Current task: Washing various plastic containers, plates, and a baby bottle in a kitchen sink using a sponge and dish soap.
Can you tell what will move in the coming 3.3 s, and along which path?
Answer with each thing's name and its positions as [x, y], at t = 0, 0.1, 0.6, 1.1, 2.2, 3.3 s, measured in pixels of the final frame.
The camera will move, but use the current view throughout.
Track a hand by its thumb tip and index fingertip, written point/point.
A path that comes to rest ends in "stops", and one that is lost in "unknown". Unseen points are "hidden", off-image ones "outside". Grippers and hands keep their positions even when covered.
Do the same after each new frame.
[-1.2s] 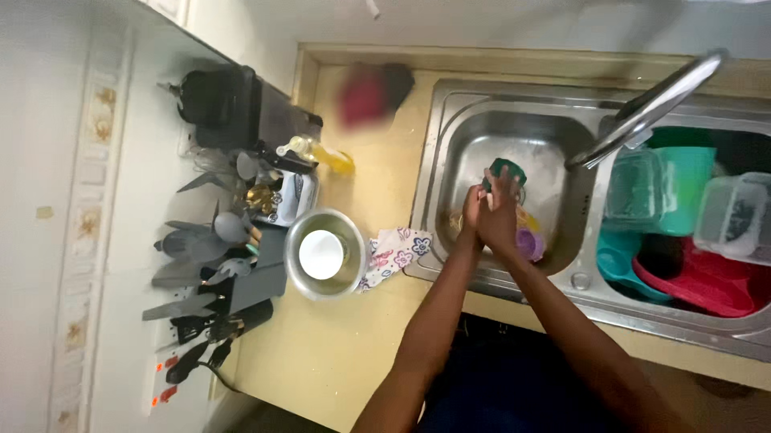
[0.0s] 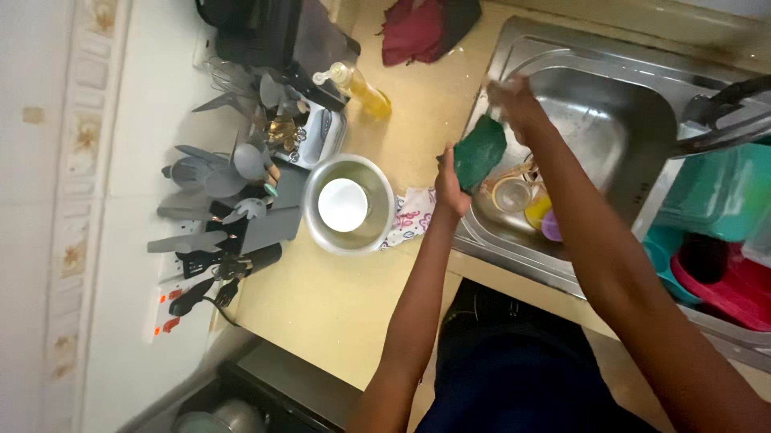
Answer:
green scouring pad: [479, 152] [490, 164] [602, 213] [633, 155] [563, 162] [569, 161]
clear baby bottle with yellow collar: [512, 194] [512, 194] [508, 187] [557, 160] [572, 146] [577, 154]
left hand: [451, 140]/[455, 145] [467, 134]/[456, 152] [522, 208]/[516, 176] [528, 145]/[517, 132] [556, 124]/[562, 136] [561, 136]/[573, 148]
right hand: [494, 78]/[516, 78] [500, 116]/[504, 107] [609, 202]/[630, 208] [627, 192]/[640, 155] [553, 178]/[557, 187] [553, 182]/[556, 179]

